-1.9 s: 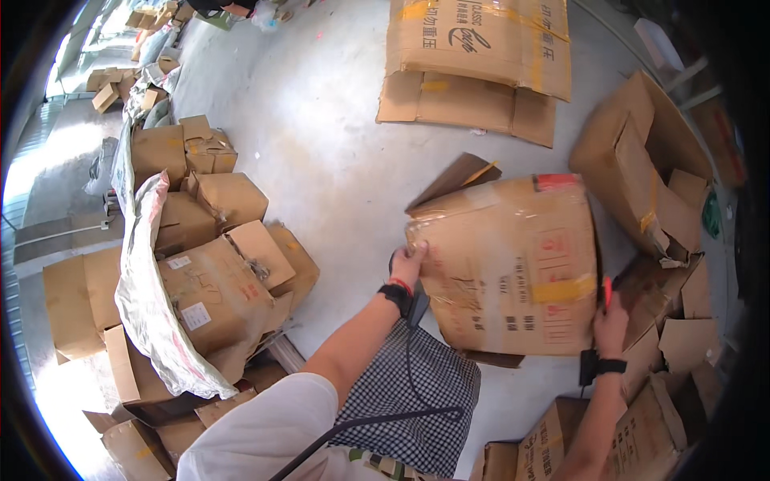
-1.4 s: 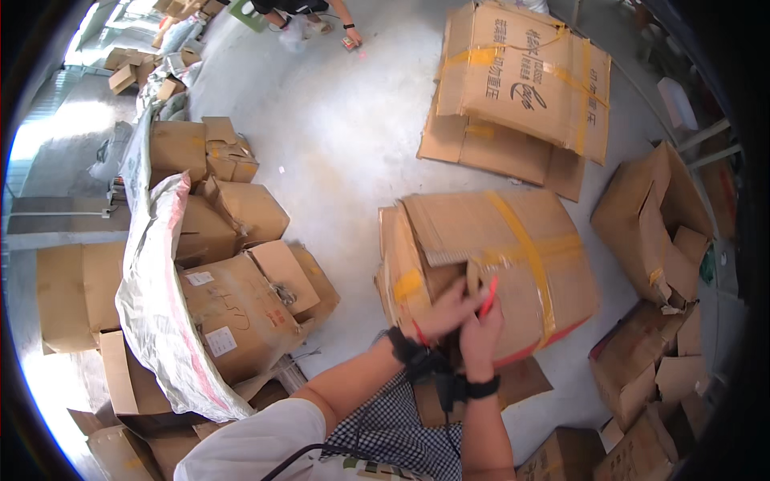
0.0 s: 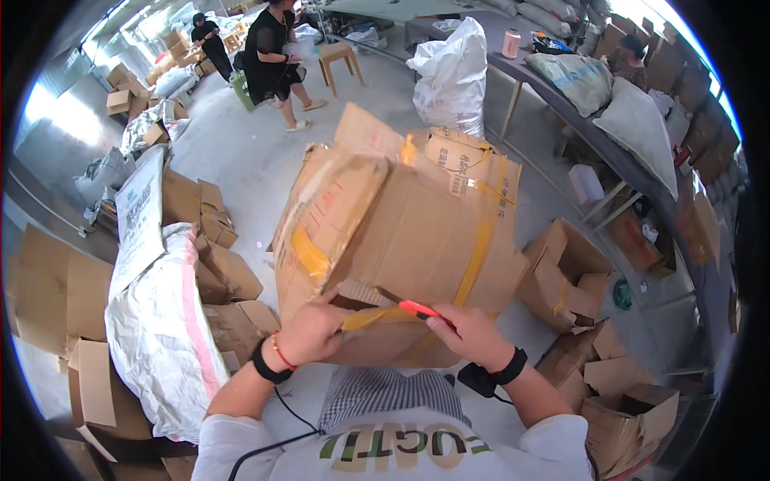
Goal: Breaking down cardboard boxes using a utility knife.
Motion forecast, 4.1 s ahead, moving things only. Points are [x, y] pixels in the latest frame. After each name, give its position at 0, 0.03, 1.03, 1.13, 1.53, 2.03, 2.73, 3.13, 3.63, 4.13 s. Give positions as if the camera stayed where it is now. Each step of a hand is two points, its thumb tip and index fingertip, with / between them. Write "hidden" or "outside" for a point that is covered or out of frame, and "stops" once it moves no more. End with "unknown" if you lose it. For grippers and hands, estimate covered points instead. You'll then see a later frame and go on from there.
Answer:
red utility knife: [416, 309] [418, 313] [462, 328] [471, 323] [433, 379] [458, 373] [456, 370] [494, 354] [530, 348] [505, 335]
cardboard box with red and yellow tape: [391, 247] [390, 246] [396, 330] [395, 341] [402, 362] [423, 371] [411, 367] [414, 368] [423, 359] [381, 338]
left hand: [350, 332]/[348, 327] [349, 336]/[351, 331] [347, 374]/[336, 371] [348, 385]/[331, 385] [368, 412]/[363, 408] [374, 423]/[379, 412] [346, 431]/[343, 412] [334, 447]/[334, 426] [322, 450]/[327, 443] [267, 431]/[268, 423]
right hand: [433, 324]/[432, 317] [433, 330]/[434, 322] [479, 344]/[485, 335] [480, 341]/[483, 332] [446, 388]/[457, 377] [475, 384]/[481, 374] [478, 377]/[483, 370] [506, 365]/[510, 359] [531, 357]/[537, 358] [504, 341]/[484, 338]

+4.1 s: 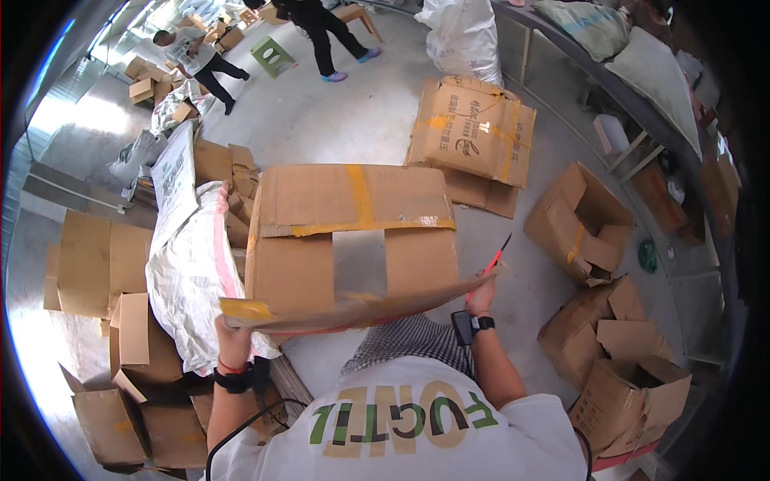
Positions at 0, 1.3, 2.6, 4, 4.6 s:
red utility knife: [494, 261] [360, 345] [504, 286] [509, 281] [510, 275]
cardboard box with red and yellow tape: [355, 247] [367, 255] [408, 269] [413, 267] [414, 265]
left hand: [251, 318]/[253, 311] [393, 282]/[404, 295] [432, 306]/[423, 305] stops
right hand: [492, 267]/[474, 263] [373, 344]/[367, 351] [505, 304]/[513, 274] [514, 290]/[512, 289] [510, 301]/[518, 271]

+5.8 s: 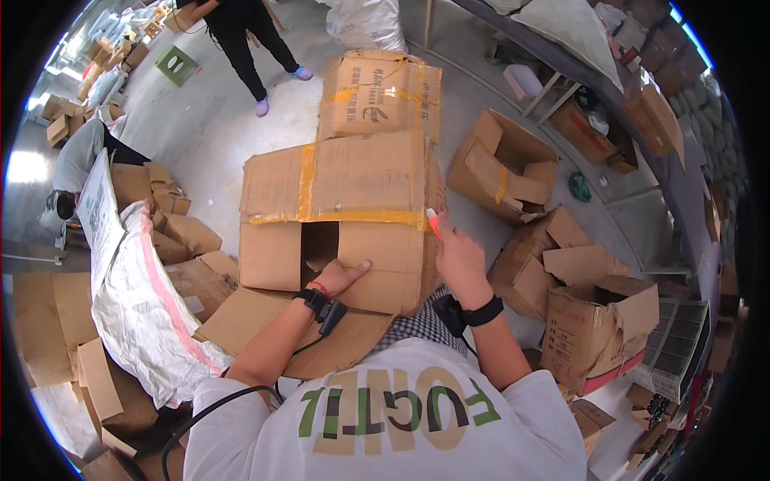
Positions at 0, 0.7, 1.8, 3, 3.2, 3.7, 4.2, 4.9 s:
red utility knife: [434, 225] [445, 264] [362, 109] [239, 96] [222, 130] [340, 180] [364, 145] outside
cardboard box with red and yellow tape: [337, 231] [329, 241] [281, 198] [278, 169] [269, 176] [267, 178] [272, 117] outside
left hand: [369, 266]/[357, 267] [373, 272]/[366, 267] [323, 202]/[318, 189] [292, 206]/[301, 187] [296, 196]/[299, 190] [209, 193]/[207, 189] [228, 94]/[222, 88] outside
right hand: [447, 247]/[445, 214] [455, 278]/[452, 252] [370, 121]/[370, 106] [243, 107]/[249, 92] [230, 131]/[232, 116] [354, 181]/[353, 176] [368, 153]/[366, 144] outside

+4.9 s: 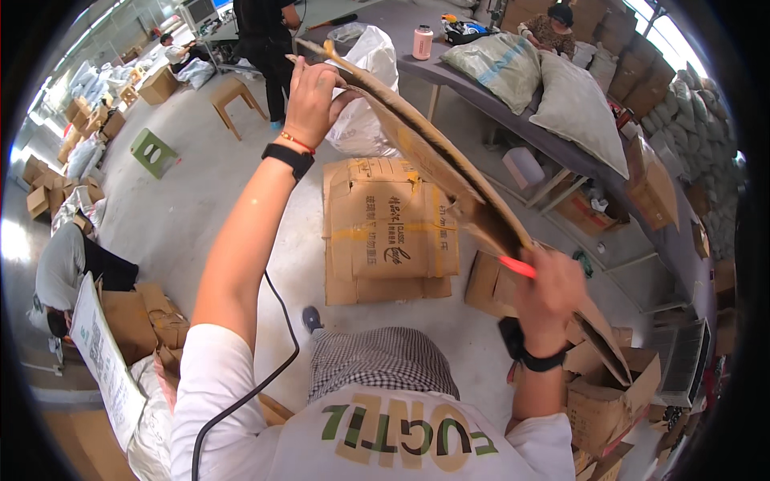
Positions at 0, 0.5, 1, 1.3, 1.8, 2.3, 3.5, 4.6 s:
red utility knife: [517, 266] [267, 276] [412, 327] [409, 268] [402, 189] [462, 205] [395, 167] hidden
cardboard box with red and yellow tape: [451, 186] [398, 227] stops
left hand: [352, 98]/[341, 88] [240, 302]/[239, 296] [236, 243]/[237, 245] [258, 257]/[257, 259] [264, 181]/[260, 186] [307, 207]/[302, 210] [280, 197]/[278, 202] [287, 235]/[285, 236]
right hand: [526, 261]/[528, 256] [280, 278]/[282, 275] [400, 335]/[408, 339] [393, 309]/[400, 313] [401, 196]/[409, 199] [458, 212]/[464, 216] [398, 171]/[403, 174] [434, 233]/[440, 235]

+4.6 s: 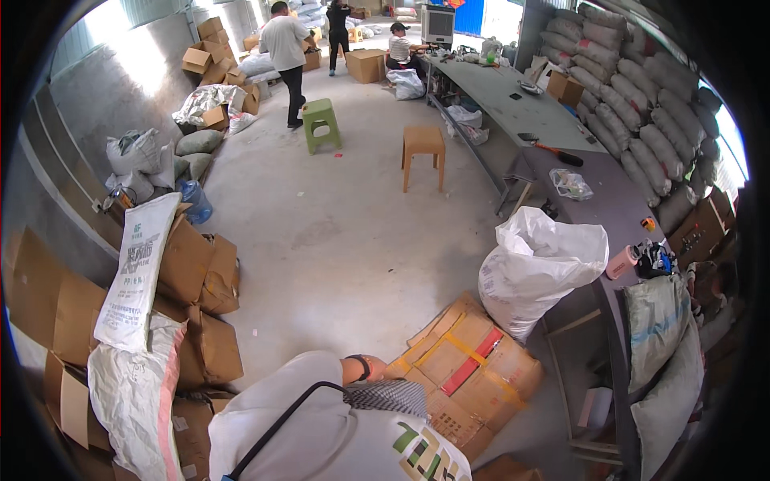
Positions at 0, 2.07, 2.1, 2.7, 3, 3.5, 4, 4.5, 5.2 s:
left hand: [380, 379]/[378, 374] [345, 378]/[344, 381] [349, 387]/[348, 389] outside/[405, 475] outside outside outside outside outside
right hand: [484, 459]/[487, 461] outside outside outside outside outside outside outside outside

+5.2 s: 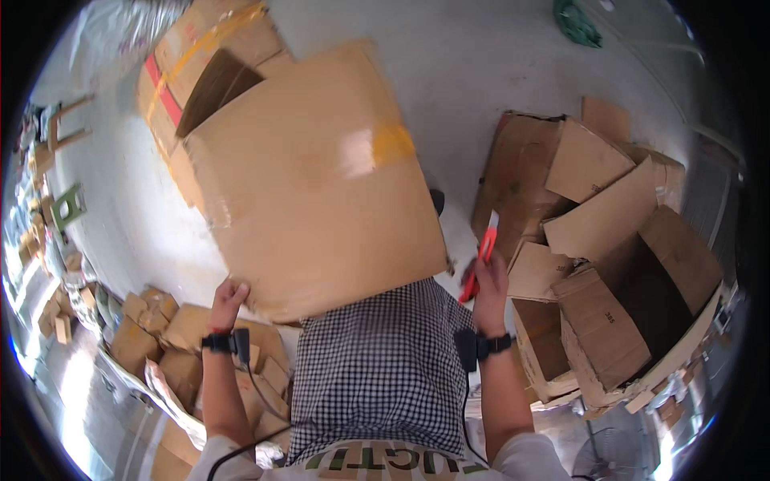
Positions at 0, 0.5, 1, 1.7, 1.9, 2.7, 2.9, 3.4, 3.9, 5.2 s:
red utility knife: [485, 250] [409, 219] [411, 236] [450, 262] [404, 241] [292, 316] [287, 319] [286, 314] [317, 289] [392, 257]
plain cardboard box with yellow tape: [313, 180] [286, 223] [296, 218] [309, 212] [283, 207] [250, 244] [248, 250] [246, 257] [243, 270] [262, 279]
left hand: [250, 289]/[251, 283] [371, 269]/[335, 217] unknown
right hand: [481, 258]/[475, 251] [402, 239]/[409, 223] [412, 256]/[420, 236] [432, 272]/[436, 264] [390, 250]/[388, 246] [300, 319]/[300, 310] [294, 325]/[298, 316] [297, 315]/[302, 309] [323, 294]/[330, 290] [398, 263]/[407, 260]

